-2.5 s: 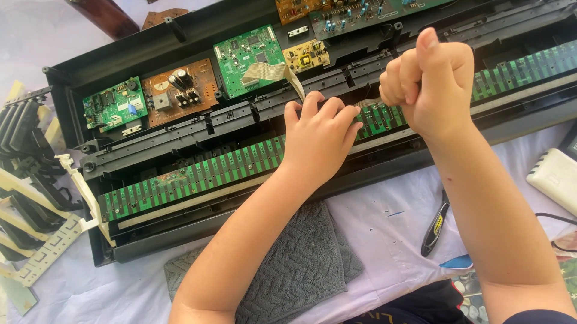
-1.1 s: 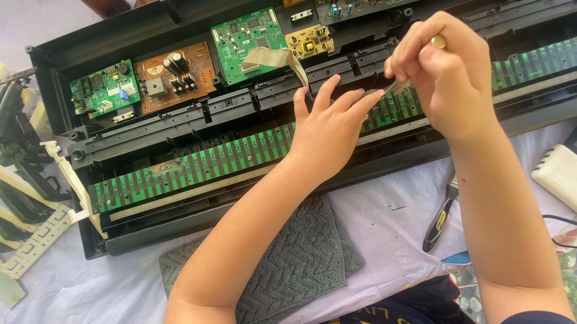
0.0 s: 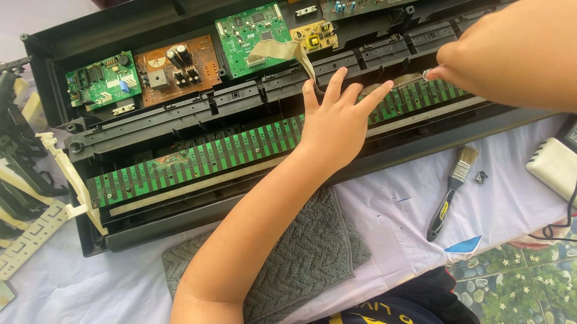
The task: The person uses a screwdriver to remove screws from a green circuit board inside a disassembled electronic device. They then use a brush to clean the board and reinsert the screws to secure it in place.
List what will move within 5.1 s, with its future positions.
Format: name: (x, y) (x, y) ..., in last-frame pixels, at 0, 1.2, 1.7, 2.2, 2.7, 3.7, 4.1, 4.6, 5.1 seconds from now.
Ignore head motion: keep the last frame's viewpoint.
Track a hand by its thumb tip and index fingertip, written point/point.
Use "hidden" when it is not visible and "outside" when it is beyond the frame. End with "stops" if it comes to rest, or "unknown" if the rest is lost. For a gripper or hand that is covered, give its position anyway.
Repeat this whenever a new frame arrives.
clear-handled screwdriver with brass cap: (426, 76) (427, 80) (425, 80) (429, 80) (461, 80) (426, 85) (416, 87) (409, 82) (405, 80)
left hand: (356, 119)/(389, 84) (357, 116)/(388, 86) (358, 117)/(387, 86) (355, 117)/(387, 84) (369, 99)/(373, 111) (387, 93)/(390, 94) (386, 93)/(391, 94) (384, 94)/(393, 97) (383, 92)/(388, 98)
right hand: (436, 74)/(489, 69) (471, 73)/(461, 76) (473, 70)/(451, 79) (448, 85)/(472, 77) (464, 81)/(523, 87) (455, 84)/(477, 89) (488, 72)/(473, 90) (461, 72)/(454, 83) (452, 53)/(463, 71)

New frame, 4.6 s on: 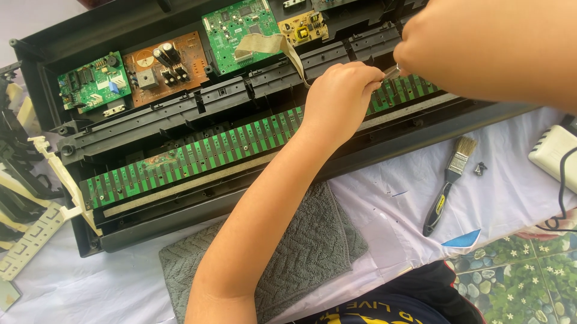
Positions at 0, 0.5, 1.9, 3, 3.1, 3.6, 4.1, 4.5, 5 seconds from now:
clear-handled screwdriver with brass cap: (397, 68) (392, 67) (381, 69) (393, 49) (398, 48) (411, 32) (412, 32) (408, 43) (411, 49)
left hand: (371, 82)/(381, 85) (370, 80)/(376, 86) (374, 79)/(379, 86) (390, 70)/(373, 84) (391, 71)/(367, 82) (400, 63)/(409, 50) (401, 61)/(412, 43) (410, 67)/(409, 39) (403, 65)/(408, 51)
right hand: (450, 56)/(443, 68) (441, 37)/(452, 55) (388, 57)/(394, 60) unknown

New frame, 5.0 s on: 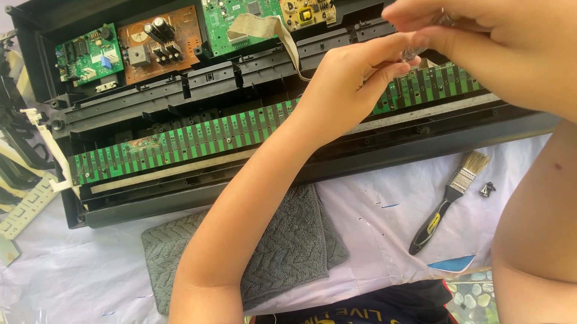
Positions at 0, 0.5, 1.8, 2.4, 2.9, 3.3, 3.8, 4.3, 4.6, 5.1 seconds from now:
clear-handled screwdriver with brass cap: (415, 50) (414, 54) hidden (390, 73) (398, 73) (390, 79) (395, 77) (403, 77) (404, 73) (400, 79)
left hand: (404, 68)/(412, 53) (405, 70)/(412, 62) (326, 61)/(345, 68) (325, 63)/(341, 71) (331, 68)/(345, 77) (330, 68)/(344, 77) (329, 69)/(343, 78) (331, 70)/(344, 80) (333, 71)/(346, 79) (343, 90)/(355, 100)

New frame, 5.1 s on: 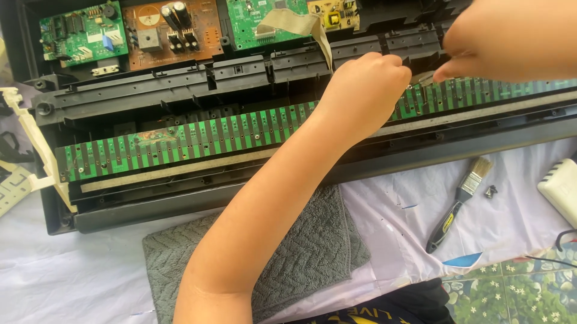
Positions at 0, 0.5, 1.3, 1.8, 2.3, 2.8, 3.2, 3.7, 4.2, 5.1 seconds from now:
right hand: (437, 77)/(481, 67) (471, 52)/(463, 53) (463, 52)/(471, 58) (458, 54)/(456, 52) (462, 53)/(461, 55) (459, 57)/(459, 57) (452, 61)/(457, 60) (454, 60)/(458, 57) (483, 44)/(486, 70) (480, 59)/(485, 67)

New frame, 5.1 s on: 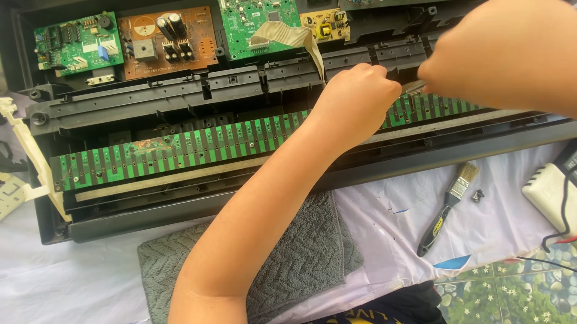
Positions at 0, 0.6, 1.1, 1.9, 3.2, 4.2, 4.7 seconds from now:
right hand: (466, 73)/(471, 81) (484, 59)/(476, 83) (471, 75)/(481, 79) (495, 63)/(482, 88) (426, 84)/(475, 102) (503, 58)/(481, 77) (425, 80)/(479, 101)

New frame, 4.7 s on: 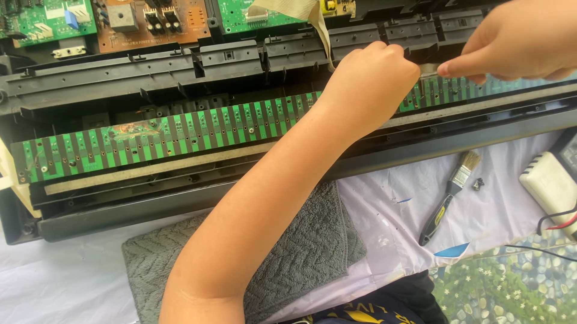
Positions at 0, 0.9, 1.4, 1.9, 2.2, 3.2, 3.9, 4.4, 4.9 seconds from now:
clear-handled screwdriver with brass cap: (434, 74) (437, 75) (431, 71) (443, 68) (429, 77) (438, 71) (438, 73) (443, 70) outside
left hand: (378, 82)/(392, 92) (382, 83)/(398, 91) (378, 83)/(392, 96) (381, 84)/(397, 94) (379, 83)/(392, 97) (378, 81)/(394, 94) (387, 83)/(400, 94) (416, 94)/(402, 76) (404, 113)/(389, 86)
right hand: (434, 67)/(487, 90) (447, 68)/(499, 79) (496, 48)/(489, 53) (457, 70)/(504, 63) (509, 40)/(486, 50) (483, 53)/(504, 58) (445, 72)/(505, 69) (452, 74)/(494, 94) outside

